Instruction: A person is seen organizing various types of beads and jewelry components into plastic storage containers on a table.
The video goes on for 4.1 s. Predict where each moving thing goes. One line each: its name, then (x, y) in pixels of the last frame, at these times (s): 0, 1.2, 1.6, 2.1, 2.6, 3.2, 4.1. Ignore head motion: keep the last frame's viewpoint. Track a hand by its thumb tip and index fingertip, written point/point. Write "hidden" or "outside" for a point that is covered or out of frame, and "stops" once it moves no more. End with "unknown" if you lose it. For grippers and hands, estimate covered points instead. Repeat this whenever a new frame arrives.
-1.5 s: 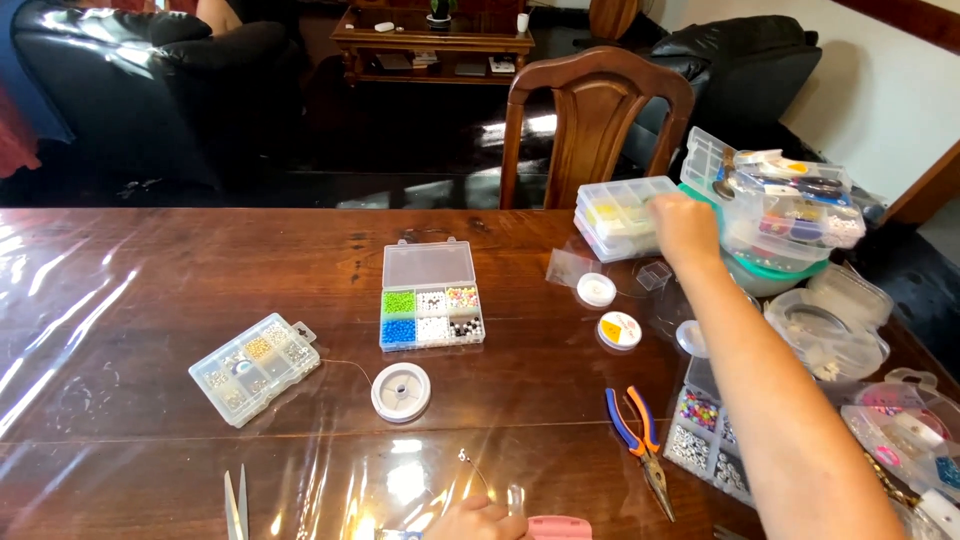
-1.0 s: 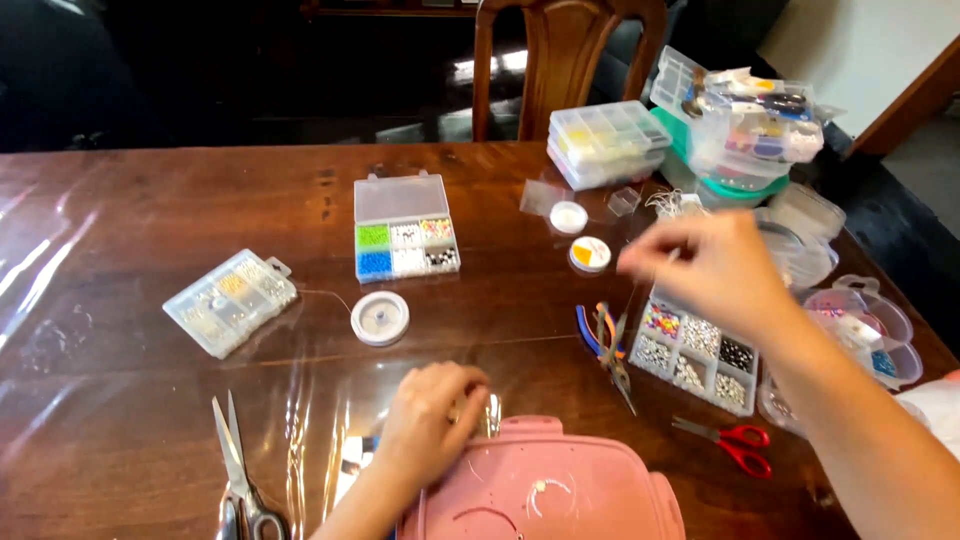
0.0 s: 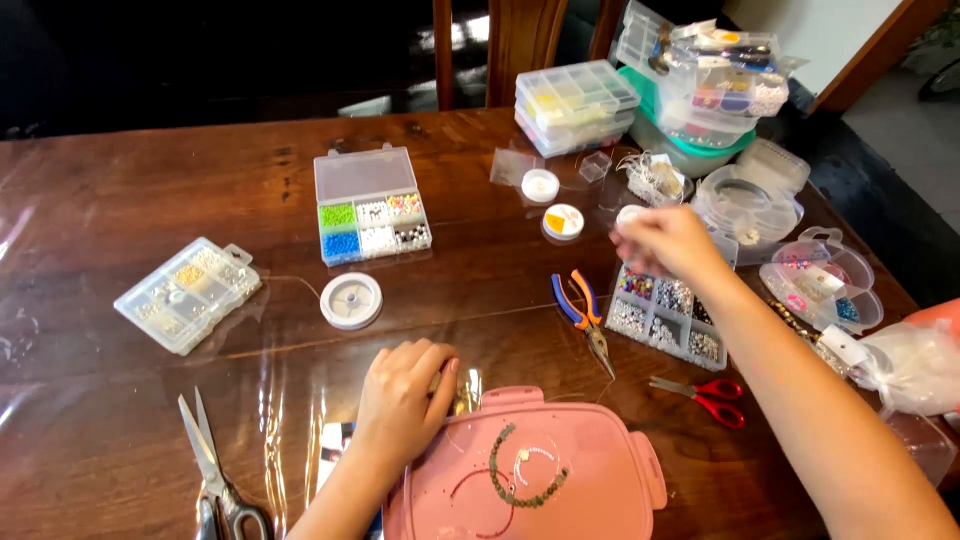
clear organizer box with yellow and green beads: (576, 94) (572, 91) (551, 106) (512, 151) (471, 143) (445, 136) (443, 147)
clear organizer box with pink beads: (574, 127) (574, 127) (574, 127) (574, 127) (574, 127) (574, 127) (563, 104)
left hand: (451, 364)/(452, 366) (445, 362)/(439, 396) (453, 362)/(441, 388) (468, 373)/(449, 392) (462, 364)/(447, 390) (505, 370)/(446, 392) (457, 370)/(451, 394)
right hand: (622, 227)/(614, 240) (595, 99)/(602, 115) (580, 106)/(592, 112) (548, 164)/(568, 149) (511, 131)/(511, 131) (478, 134)/(476, 131) (568, 113)/(589, 119)

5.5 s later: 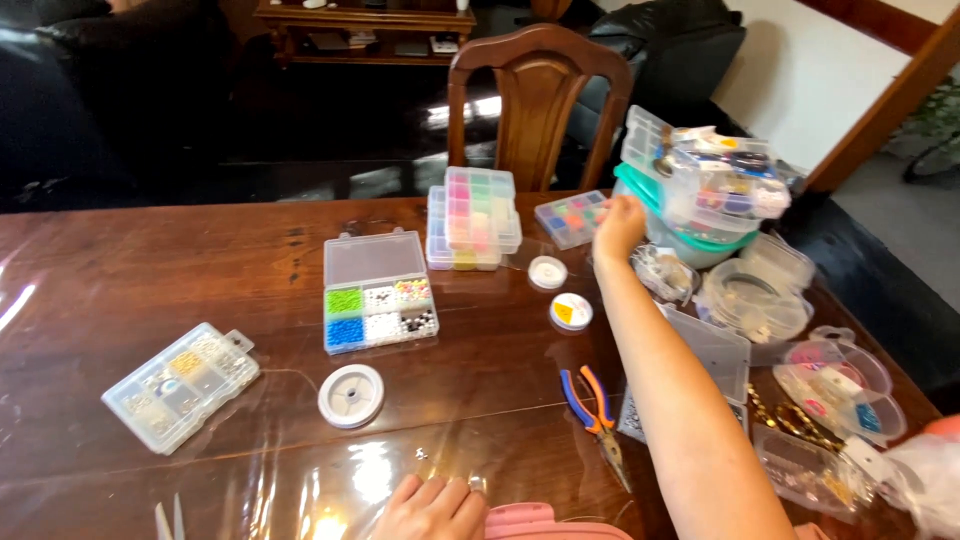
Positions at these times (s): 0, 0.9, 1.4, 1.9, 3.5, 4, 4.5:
small bag of silver beads: hidden hidden (690, 141) (689, 142) (509, 331) stops
small bag of metal beads with white label: hidden hidden hidden hidden (778, 177) (781, 176) (800, 181)
right hand: (618, 203)/(606, 205) (740, 164)/(735, 156) (672, 171)/(675, 156) (708, 160)/(705, 153) (774, 173)/(790, 185) (790, 190)/(789, 185) (830, 177)/(826, 176)

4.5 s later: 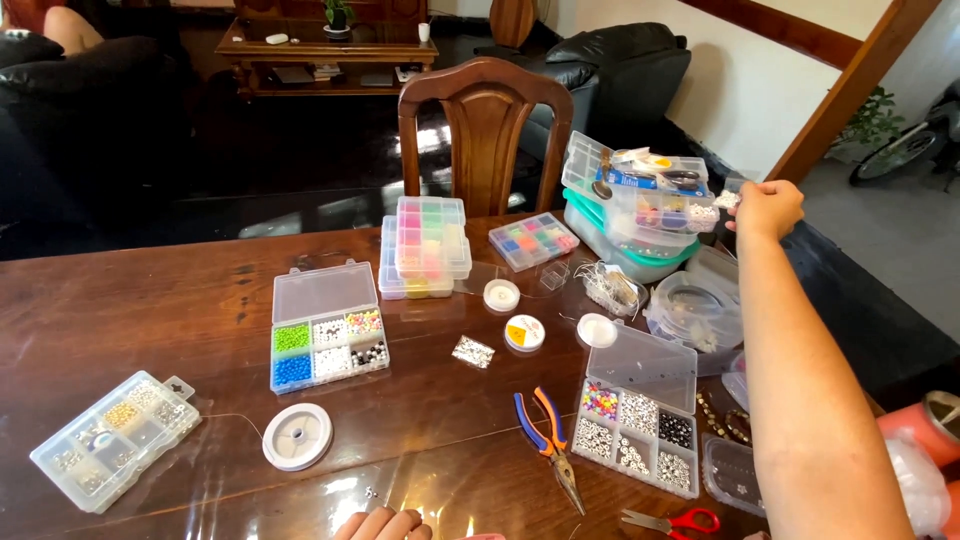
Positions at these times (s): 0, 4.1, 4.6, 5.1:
small bag of metal beads with white label: (727, 198) (469, 345) stops
pliers in blue packaging: (654, 180) (654, 180) (653, 173) (707, 174)
right hand: (753, 193)/(749, 192) (675, 198)/(666, 169) (675, 187)/(670, 164) (733, 192)/(737, 162)

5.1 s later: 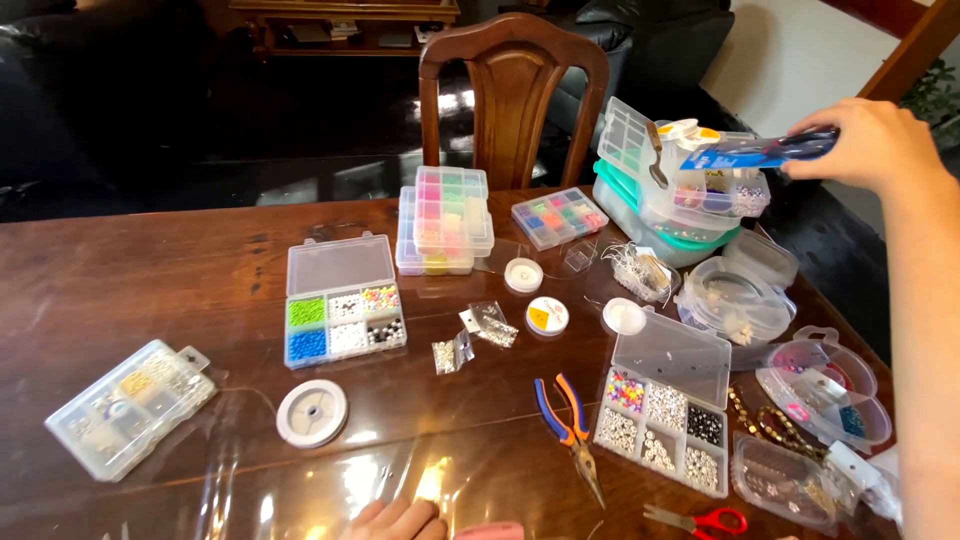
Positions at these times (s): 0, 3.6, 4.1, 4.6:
pliers in blue packaging: (758, 150) (433, 419) stops
pair of white thread spools with yellow labels: (689, 133) (672, 128) (688, 121) (496, 236)
right hand: (789, 172)/(796, 138) (680, 143)/(669, 120) (680, 132)/(686, 109) (515, 257)/(515, 251)

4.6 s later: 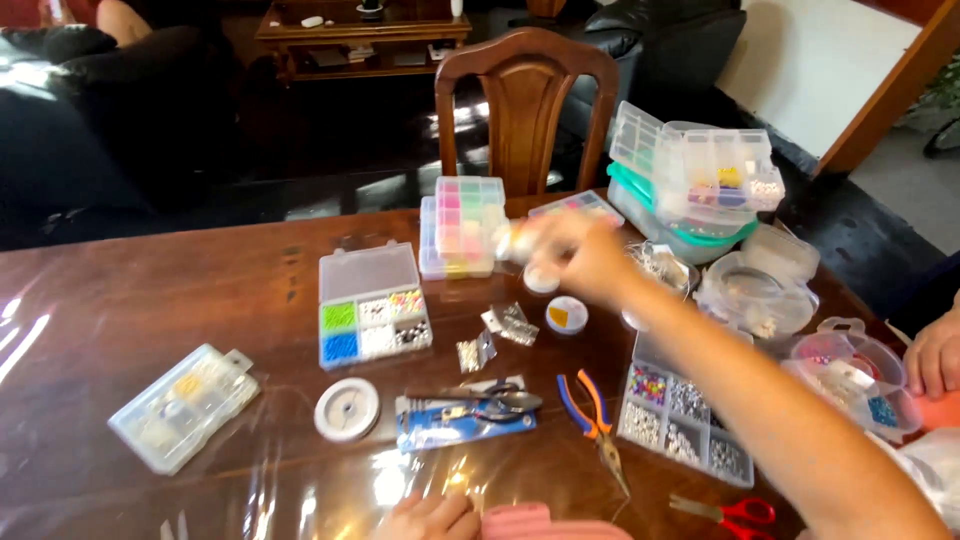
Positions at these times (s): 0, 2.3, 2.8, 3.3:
pair of white thread spools with yellow labels: (516, 240) (534, 368) stops
clear hinged organizer box with gold and white beads: (720, 171) (714, 169) (749, 134) (804, 181)
right hand: (536, 259)/(535, 254) (741, 212)/(748, 188) (764, 174)/(766, 166) (851, 255)/(853, 240)

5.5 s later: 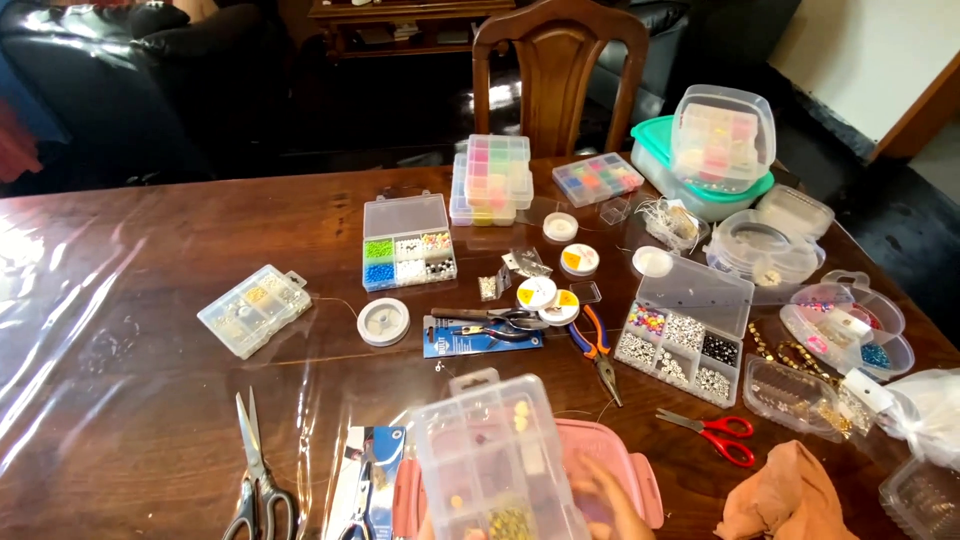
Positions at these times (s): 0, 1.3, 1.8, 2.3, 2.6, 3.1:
clear hinged organizer box with gold and white beads: (495, 468) hidden hidden (226, 259) (226, 258) (246, 232)
right hand: (582, 488)/(575, 460) (739, 143)/(762, 144) (738, 147)/(764, 140) (737, 134)/(772, 146) (734, 125)/(767, 146) (728, 129)/(777, 133)

